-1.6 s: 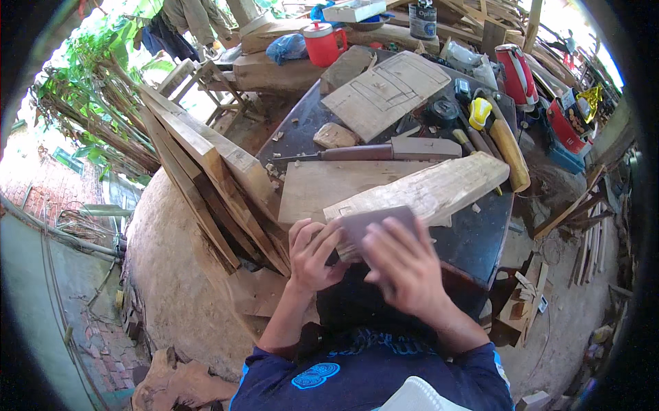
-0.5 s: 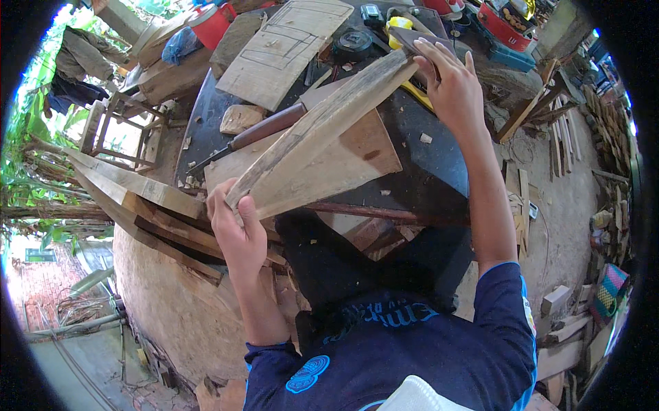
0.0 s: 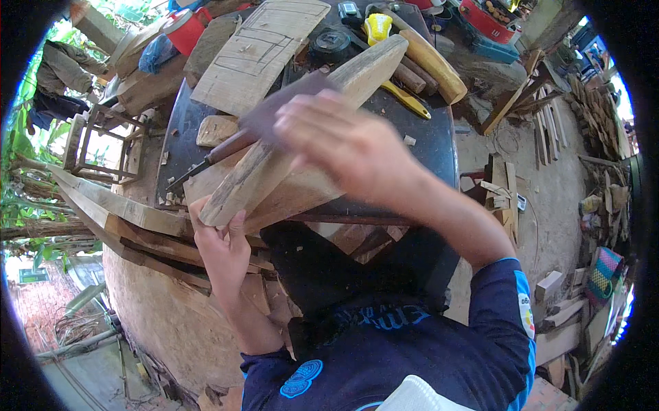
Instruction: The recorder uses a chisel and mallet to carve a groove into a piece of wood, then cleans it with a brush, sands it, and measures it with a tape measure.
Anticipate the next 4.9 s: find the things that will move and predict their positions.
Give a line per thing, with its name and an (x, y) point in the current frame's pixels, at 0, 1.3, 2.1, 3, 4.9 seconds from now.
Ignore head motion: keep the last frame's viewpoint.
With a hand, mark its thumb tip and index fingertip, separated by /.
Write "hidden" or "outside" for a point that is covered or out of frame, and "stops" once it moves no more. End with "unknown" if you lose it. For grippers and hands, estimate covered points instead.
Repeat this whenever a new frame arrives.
thick chiseled wooden plank: (299, 154) (331, 175) stops
purple-brown sandpaper sheet: (286, 108) (411, 144) (375, 128) (395, 73) (395, 73)
teal and black tape measure: (331, 45) (331, 45) (331, 45) (334, 39) (387, 266)
left hand: (239, 209)/(219, 198) (217, 260)/(198, 239) (254, 246)/(258, 253) (198, 284)/(204, 267) (328, 269)/(330, 271)
right hand: (308, 156)/(287, 125) (414, 174)/(413, 148) (389, 160)/(392, 125) (336, 55)/(355, 21) (392, 266)/(391, 246)

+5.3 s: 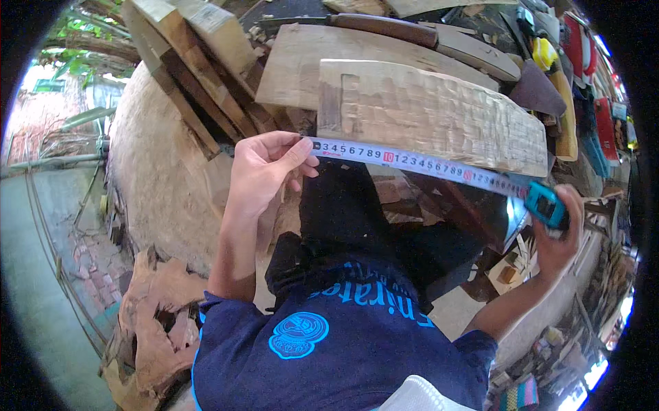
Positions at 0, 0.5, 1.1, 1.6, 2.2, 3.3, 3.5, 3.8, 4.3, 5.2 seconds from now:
thick chiseled wooden plank: (438, 115) (438, 115) (438, 115) (438, 115) (438, 115) (438, 115) (438, 115) (438, 115) (438, 115) (423, 147)
teal and black tape measure: (546, 206) (573, 170) (563, 169) (561, 166) (566, 163) (568, 163) (567, 166) (564, 164) (559, 171) (567, 184)
left hand: (308, 143)/(311, 143) (288, 119)/(287, 128) (304, 115)/(302, 126) (307, 112)/(307, 120) (262, 114)/(262, 115) (241, 121)/(232, 120) (241, 120)/(229, 114) (238, 124)/(226, 115) (302, 103)/(297, 102) (297, 89)/(294, 87)
right hand: (535, 212)/(559, 190) (555, 184)/(572, 156) (553, 186)/(566, 161) (551, 182)/(564, 155) (547, 180)/(559, 152) (556, 181)/(560, 152) (554, 181)/(561, 154) (551, 180)/(558, 153) (543, 192)/(557, 162) (546, 194)/(563, 168)

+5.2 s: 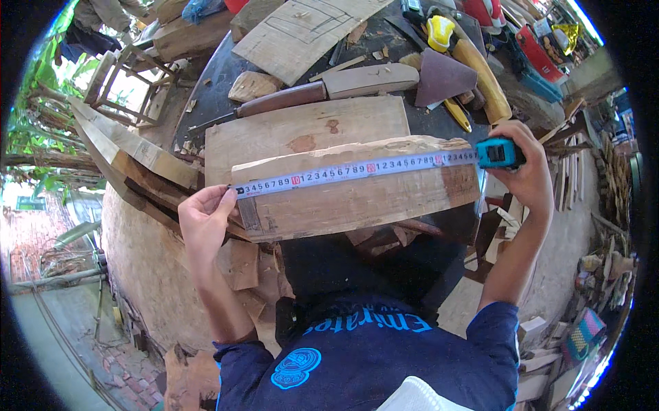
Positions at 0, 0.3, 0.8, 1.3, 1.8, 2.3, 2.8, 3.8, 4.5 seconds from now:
thick chiseled wooden plank: (355, 190) (355, 189) (359, 190) (360, 188) (354, 184) (355, 186) (359, 178) (371, 164) (348, 177)
teal and black tape measure: (499, 154) (489, 144) (487, 149) (488, 148) (499, 111) (518, 147) (503, 174) (461, 187) (473, 196)
left hand: (232, 189)/(231, 186) (228, 175)/(227, 171) (228, 169)/(231, 154) (230, 169)/(232, 155) (248, 170)/(216, 156) (234, 207)/(221, 202) (260, 233)/(282, 216) (334, 234)/(297, 163) (289, 247)/(289, 165)
right hand: (492, 168)/(497, 135) (483, 157)/(488, 127) (484, 163)/(484, 131) (484, 163)/(486, 130) (474, 107)/(506, 100) (498, 141)/(526, 137) (489, 160)/(524, 162) (439, 191)/(475, 177) (447, 198)/(485, 177)

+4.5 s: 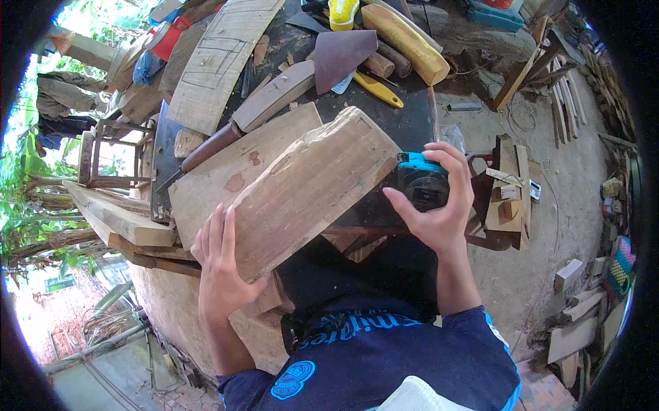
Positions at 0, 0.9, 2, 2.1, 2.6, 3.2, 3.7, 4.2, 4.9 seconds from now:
thick chiseled wooden plank: (304, 192) (300, 223) (287, 219) stops
teal and black tape measure: (423, 180) (393, 131) (357, 124) (354, 127) (357, 127) (417, 182) (426, 191) (411, 176) (402, 189)
left hand: (261, 275)/(229, 209) (360, 167)/(323, 100) (333, 148)/(331, 103) (337, 139)/(338, 104) (344, 97)/(352, 111) (350, 90)/(344, 108) (349, 93)/(344, 105) (345, 96)/(338, 106) (322, 70)/(328, 87)
right hand: (395, 190)/(430, 154) (392, 147)/(394, 98) (361, 145)/(352, 99) (360, 147)/(353, 102) (363, 148)/(357, 102) (420, 200)/(418, 154) (420, 205)/(425, 161) (399, 183)/(414, 142) (382, 187)/(432, 153)

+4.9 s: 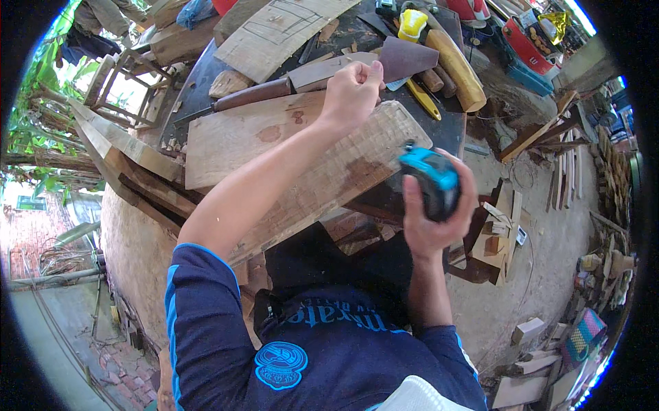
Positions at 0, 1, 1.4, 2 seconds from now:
thick chiseled wooden plank: (324, 183) (321, 195) (342, 188) (350, 175)
teal and black tape measure: (430, 181) (406, 175) (433, 182) (435, 201)
left hand: (381, 66)/(377, 83) (236, 251)/(239, 240) (290, 289)/(300, 255) (323, 270)/(326, 243)
right hand: (413, 175)/(463, 158) (382, 181)/(426, 150) (403, 183)/(450, 163) (406, 212)/(446, 178)

